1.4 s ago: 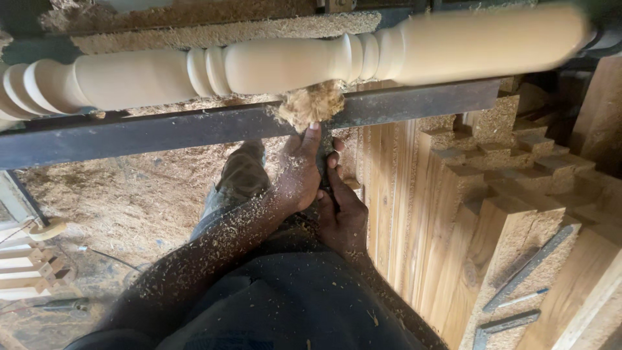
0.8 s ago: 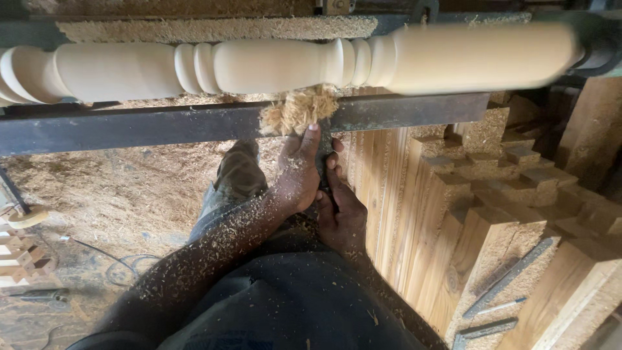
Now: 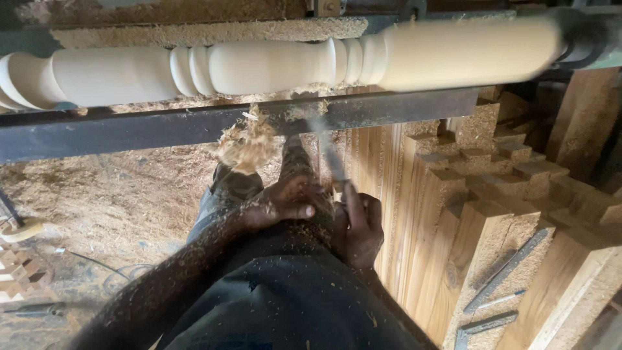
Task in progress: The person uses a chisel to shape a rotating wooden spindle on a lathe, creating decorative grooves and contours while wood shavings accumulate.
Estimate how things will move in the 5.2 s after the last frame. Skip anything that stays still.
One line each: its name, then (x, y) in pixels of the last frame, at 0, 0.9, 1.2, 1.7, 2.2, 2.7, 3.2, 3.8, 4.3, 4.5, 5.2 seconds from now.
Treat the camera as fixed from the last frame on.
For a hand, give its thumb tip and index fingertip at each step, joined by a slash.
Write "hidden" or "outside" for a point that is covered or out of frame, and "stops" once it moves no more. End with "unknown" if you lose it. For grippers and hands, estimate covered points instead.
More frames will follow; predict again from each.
wide flat metal chisel: (334, 163) (309, 161) stops
left hand: (311, 212)/(323, 191) (301, 122)/(325, 143) (294, 119)/(319, 150) (295, 121)/(316, 145) (294, 120)/(312, 143) (295, 121)/(309, 142) (300, 123)/(314, 140) (304, 126)/(313, 141) stops
right hand: (347, 199)/(351, 181) (305, 184)/(319, 154) (311, 187)/(320, 157) (310, 188)/(321, 162) (310, 191)/(319, 163) (310, 191)/(320, 164) (307, 187)/(320, 162) (307, 190)/(319, 162) (307, 189)/(318, 159) (309, 190)/(318, 161) (309, 190)/(321, 163)

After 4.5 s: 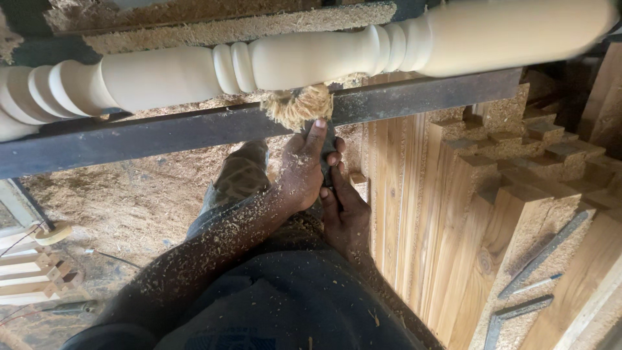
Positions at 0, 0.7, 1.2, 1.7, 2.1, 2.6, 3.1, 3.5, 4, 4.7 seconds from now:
left hand: (319, 121)/(328, 139) (318, 122)/(329, 140) (316, 120)/(328, 141) (318, 120)/(331, 143) (317, 119)/(333, 145) (319, 173)/(330, 166) (307, 135)/(328, 136) (313, 114)/(341, 136) (314, 115)/(331, 138) (316, 112)/(332, 142)
right hand: (325, 188)/(333, 158) (324, 187)/(335, 160) (325, 190)/(334, 162) (325, 188)/(335, 164) (327, 188)/(334, 157) (327, 191)/(331, 176) (327, 187)/(331, 162) (330, 184)/(337, 159) stops

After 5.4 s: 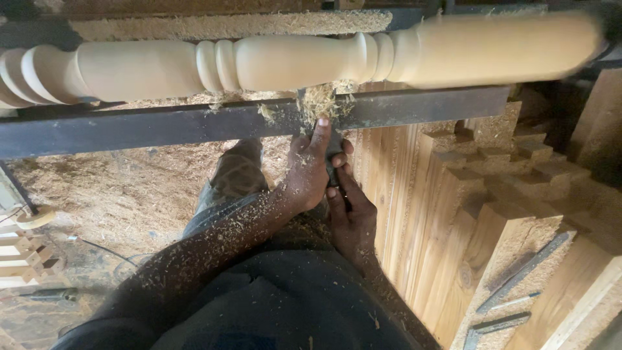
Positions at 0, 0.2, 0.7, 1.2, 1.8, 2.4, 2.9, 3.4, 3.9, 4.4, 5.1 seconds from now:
left hand: (324, 120)/(337, 150) (321, 120)/(335, 143) (321, 119)/(333, 140) (322, 119)/(332, 142) (323, 120)/(334, 142) (323, 120)/(333, 145) (324, 120)/(338, 148) (325, 121)/(337, 142) (323, 121)/(333, 148) (323, 118)/(338, 150) (320, 117)/(331, 138)

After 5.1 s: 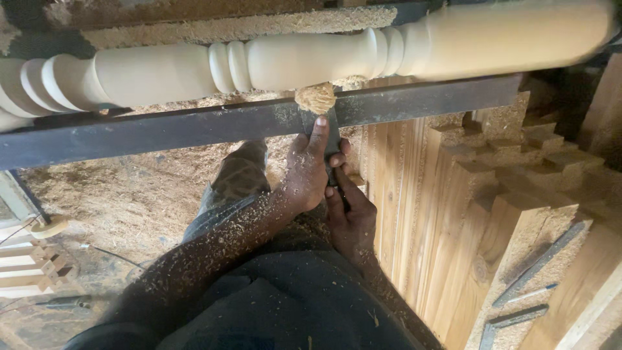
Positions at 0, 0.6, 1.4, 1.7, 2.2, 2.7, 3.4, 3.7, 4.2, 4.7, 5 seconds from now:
wide flat metal chisel: (328, 152) (327, 152) (324, 153) (324, 153) (323, 154) (324, 154) (323, 156) (322, 157) (323, 157) (348, 172) (183, 186)
left hand: (321, 119)/(333, 139) (321, 119)/(333, 139) (318, 120)/(330, 142) (318, 121)/(328, 140) (319, 122)/(330, 142) (319, 121)/(331, 145) (320, 120)/(328, 143) (321, 123)/(325, 147) (319, 122)/(326, 149) (249, 193)/(259, 190) (171, 189)/(209, 187)
right hand: (331, 188)/(337, 165) (329, 189)/(338, 166) (326, 189)/(336, 167) (324, 191)/(336, 166) (324, 192)/(335, 165) (324, 190)/(335, 164) (322, 192)/(334, 168) (321, 194)/(331, 170) (323, 195)/(332, 171) (340, 211)/(354, 192) (209, 238)/(213, 204)

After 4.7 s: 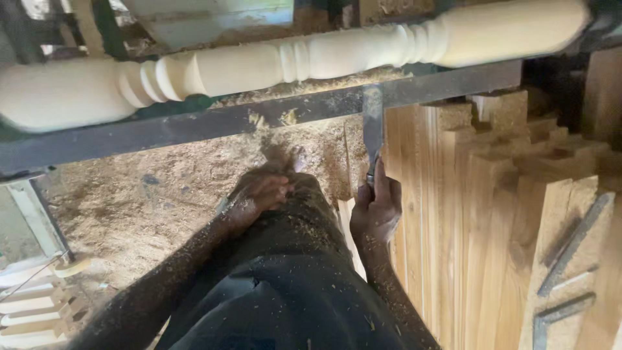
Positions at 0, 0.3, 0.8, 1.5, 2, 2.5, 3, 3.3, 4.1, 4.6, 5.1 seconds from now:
wide flat metal chisel: (373, 146) (233, 162) (238, 171) (238, 171) (239, 170) (234, 167) (234, 166) (233, 166) (235, 165) (236, 166) (242, 164)
left hand: (284, 182)/(292, 182) (223, 164)/(253, 166) (236, 143)/(253, 155) (245, 153)/(259, 167) (246, 148)/(262, 166) (235, 141)/(245, 157) (235, 139)/(248, 162) (235, 139)/(246, 161) (236, 140)/(246, 158) (236, 141)/(245, 153) (238, 140)/(247, 158)
right hand: (368, 184)/(380, 162) (254, 209)/(257, 176) (223, 201)/(243, 176) (219, 203)/(241, 178) (222, 202)/(247, 178) (219, 200)/(239, 176) (219, 195)/(241, 174) (217, 196)/(240, 172) (217, 193)/(243, 172) (222, 196)/(244, 173) (229, 198)/(251, 176)

